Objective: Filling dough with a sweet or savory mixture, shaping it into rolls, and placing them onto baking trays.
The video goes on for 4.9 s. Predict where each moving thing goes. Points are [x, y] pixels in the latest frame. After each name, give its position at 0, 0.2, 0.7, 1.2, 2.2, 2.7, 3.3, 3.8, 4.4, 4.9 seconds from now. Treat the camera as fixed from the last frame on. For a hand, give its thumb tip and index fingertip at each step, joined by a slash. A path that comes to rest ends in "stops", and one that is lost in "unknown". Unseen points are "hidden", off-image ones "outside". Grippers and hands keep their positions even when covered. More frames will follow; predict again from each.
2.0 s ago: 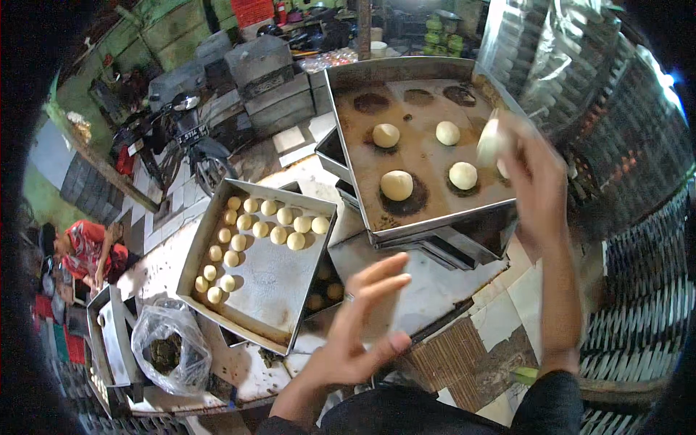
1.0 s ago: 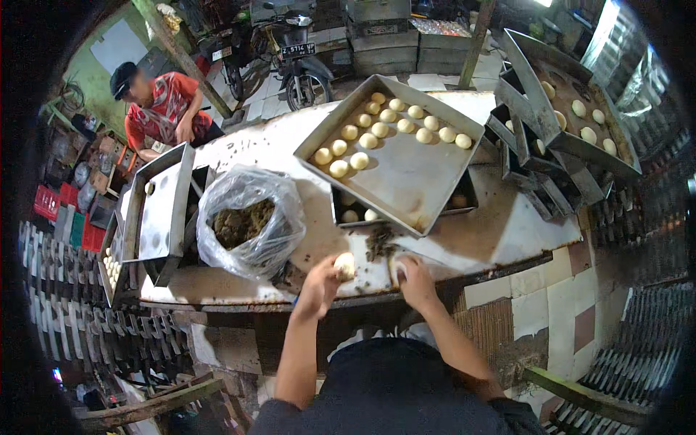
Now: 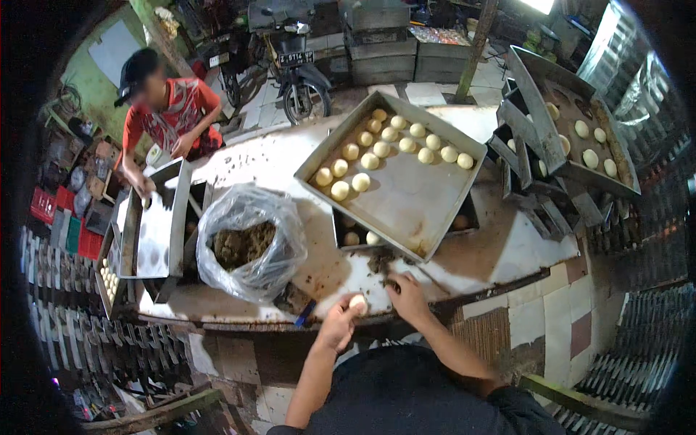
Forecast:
pale dough ball: [357, 303] [401, 279] [439, 227] [317, 314] [419, 318] [505, 172] [535, 84] stops
pale dough ball: [361, 182] [361, 182] [361, 182] [361, 182] [361, 182] [361, 182] [350, 239] [339, 298] [342, 311] [450, 224]
lump of dark green filling: [388, 282] [412, 270] [443, 226] hidden hidden hidden hidden hidden hidden hidden
lump of dark green filling: hidden [381, 263] [381, 263] [381, 263] [381, 263] [381, 263] [381, 263] [381, 263] [347, 287] [453, 232]
left hand: [360, 302]/[362, 294] [404, 282]/[405, 274] [426, 225]/[435, 221] [327, 290]/[330, 278] [422, 305]/[428, 303] [596, 218]/[604, 198] [384, 196]/[372, 181] [336, 294]/[345, 285] [350, 303]/[354, 300] [442, 223]/[452, 222]
right hand: [389, 287]/[392, 275] [401, 280]/[398, 268] [452, 250]/[459, 219] [348, 324]/[342, 301] [423, 313]/[425, 304] [603, 219]/[581, 189] [555, 89]/[552, 71] [376, 278]/[376, 265] [363, 290]/[357, 280] [457, 252]/[468, 227]

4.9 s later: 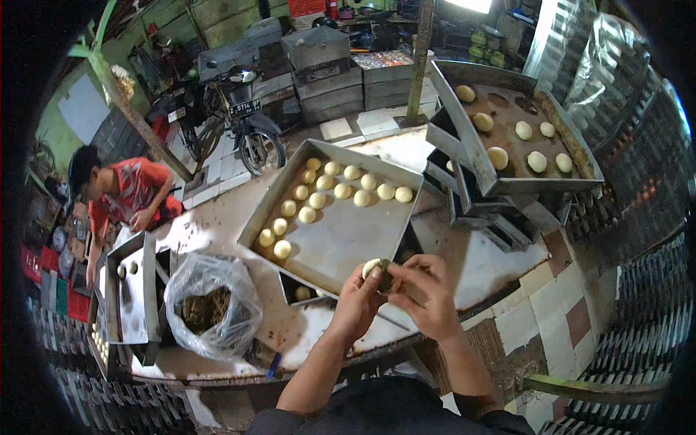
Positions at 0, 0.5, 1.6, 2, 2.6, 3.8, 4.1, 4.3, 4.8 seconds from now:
pale dough ball: [375, 273] [413, 252] [276, 392] hidden hidden [522, 123] [504, 97] stops
pale dough ball: [283, 249] [283, 249] [283, 249] [283, 249] [283, 249] hidden hidden [292, 239] [322, 368]
left hand: [374, 270]/[387, 265] [414, 256]/[415, 241] [270, 390]/[283, 378] [371, 344]/[382, 343] [355, 289]/[339, 255] [289, 260]/[274, 245] [286, 248]/[277, 245] [292, 239]/[292, 238] [333, 359]/[342, 358]
right hand: [391, 298]/[397, 272] [427, 264]/[430, 245] [288, 403]/[282, 393] [376, 354]/[372, 340] [374, 287]/[358, 284] [518, 132]/[517, 110] [502, 93]/[498, 80] [517, 91]/[513, 73] [330, 358]/[332, 344]

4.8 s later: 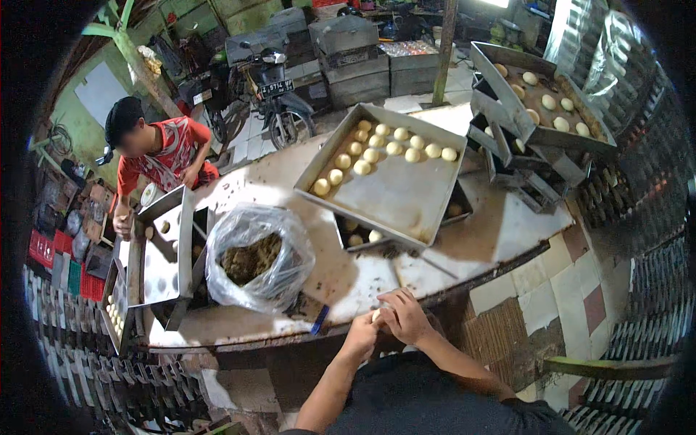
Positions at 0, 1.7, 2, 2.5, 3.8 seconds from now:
pale dough ball: [377, 316] [446, 227] [345, 324] [361, 335] [573, 78]
left hand: [386, 309]/[394, 310] [438, 226]/[436, 219] [336, 295]/[357, 285] [355, 319]/[369, 313] [517, 139]/[495, 117]
right hand: [386, 304]/[387, 292] [452, 237]/[450, 226] [361, 317]/[359, 305] [372, 323]/[369, 315] [597, 100]/[596, 89]

